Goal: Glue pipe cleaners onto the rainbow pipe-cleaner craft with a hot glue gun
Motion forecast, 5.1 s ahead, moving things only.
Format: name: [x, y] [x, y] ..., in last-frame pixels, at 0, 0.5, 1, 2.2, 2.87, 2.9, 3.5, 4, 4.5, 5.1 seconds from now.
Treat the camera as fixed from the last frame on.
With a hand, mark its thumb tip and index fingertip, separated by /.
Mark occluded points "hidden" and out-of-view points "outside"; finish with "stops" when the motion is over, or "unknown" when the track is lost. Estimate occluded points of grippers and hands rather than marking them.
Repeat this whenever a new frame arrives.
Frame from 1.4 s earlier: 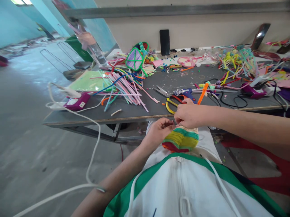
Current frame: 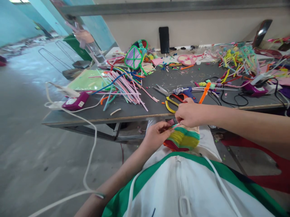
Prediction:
rainbow pipe-cleaner craft: [184, 134] [184, 134] [183, 134] [183, 135] [183, 135] [183, 135] [184, 136] [183, 133] [169, 117] [161, 111]
left hand: [174, 131]/[173, 130] [175, 129]/[175, 129] [175, 129]/[176, 127] [175, 130]/[176, 130] [176, 130]/[176, 130] [176, 130]/[176, 130] [177, 131]/[178, 130] [176, 130]/[175, 129] [157, 117]/[155, 116] [148, 113]/[147, 113]
right hand: [183, 122]/[182, 125] [183, 123]/[182, 125] [183, 123]/[182, 125] [184, 123]/[183, 126] [181, 124]/[182, 126] [181, 124]/[182, 126] [184, 124]/[181, 127] [178, 120]/[175, 119] [235, 102]/[233, 94] [215, 104]/[213, 100]

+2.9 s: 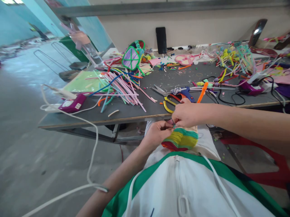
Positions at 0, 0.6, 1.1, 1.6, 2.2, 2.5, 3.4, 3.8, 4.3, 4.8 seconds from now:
rainbow pipe-cleaner craft: [182, 134] [182, 136] [182, 133] [167, 117] [158, 112] [158, 112] [155, 114] stops
blue hot glue gun: [186, 93] [186, 93] [186, 93] [186, 93] [186, 93] [186, 93] [188, 84] [222, 72] [177, 82] [190, 108]
left hand: [175, 130]/[174, 130] [176, 131]/[176, 130] [174, 130]/[173, 129] [154, 117]/[153, 117] [145, 113]/[145, 113] [145, 114]/[145, 114] [142, 116]/[142, 117] [142, 116]/[142, 117] [142, 116]/[141, 116] [144, 117]/[144, 117]
right hand: [179, 124]/[180, 126] [182, 124]/[179, 127] [176, 120]/[173, 119] [232, 101]/[230, 93] [212, 103]/[210, 99] [194, 98]/[197, 94] [189, 88]/[190, 91] [210, 89]/[205, 85] [173, 96]/[170, 93] [184, 116]/[183, 114]

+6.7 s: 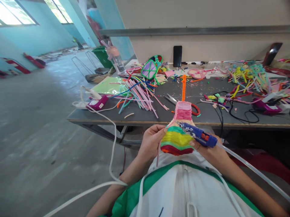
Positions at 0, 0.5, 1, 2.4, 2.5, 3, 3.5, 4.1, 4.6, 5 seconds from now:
blue hot glue gun: [199, 134] [196, 137] [192, 140] [200, 135] [201, 135] [194, 138] stops
right hand: [190, 141]/[198, 146] [187, 145]/[196, 148] [185, 148]/[192, 150] unknown

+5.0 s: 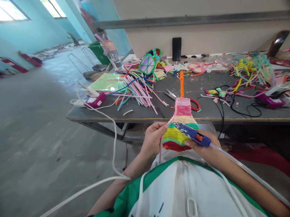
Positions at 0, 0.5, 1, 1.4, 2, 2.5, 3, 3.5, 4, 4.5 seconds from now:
blue hot glue gun: [193, 135] [196, 133] [199, 131] [195, 134] [207, 129] [206, 128] [204, 129] [205, 129] [203, 130] [199, 133]
right hand: [185, 141]/[189, 140] [188, 140]/[195, 141] [190, 137]/[195, 138] [187, 139]/[193, 142] [195, 136]/[196, 133] [196, 137]/[196, 135] [194, 135]/[198, 136] [194, 135]/[200, 138] [193, 136]/[200, 141] [190, 139]/[197, 142]

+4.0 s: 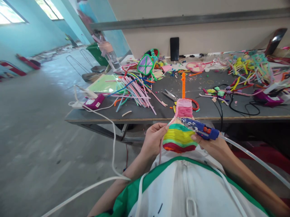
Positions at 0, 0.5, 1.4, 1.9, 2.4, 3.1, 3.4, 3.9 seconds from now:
rainbow pipe-cleaner craft: [181, 128] [180, 127] [181, 125] [181, 125] [180, 126] [180, 128] [181, 128] [184, 123]
blue hot glue gun: [201, 129] [197, 132] [192, 135] [193, 135] [195, 134] [198, 132] [200, 132] [216, 134]
right hand: [191, 136]/[199, 140] [188, 139]/[196, 142] [184, 144]/[186, 138] [184, 143]/[186, 139] [186, 142]/[192, 142] [189, 138]/[197, 141] [189, 137]/[197, 141] [206, 144]/[207, 138]

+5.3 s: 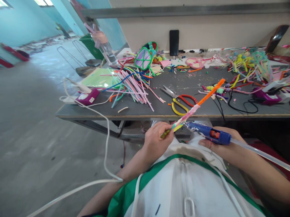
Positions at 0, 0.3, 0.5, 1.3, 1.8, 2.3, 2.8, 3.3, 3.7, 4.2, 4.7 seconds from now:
blue hot glue gun: [208, 133] [208, 133] [207, 135] [205, 136] [211, 134] [213, 134] [211, 133] [209, 134] [208, 134] [206, 137] [204, 138]
right hand: [199, 141]/[208, 144] [199, 141]/[209, 145] [198, 143]/[208, 147] [197, 144]/[206, 147] [200, 141]/[207, 144] [200, 142]/[205, 140] [199, 141]/[208, 145] [199, 142]/[208, 146] [198, 143]/[207, 146] [196, 146]/[206, 149] [195, 146]/[205, 150]

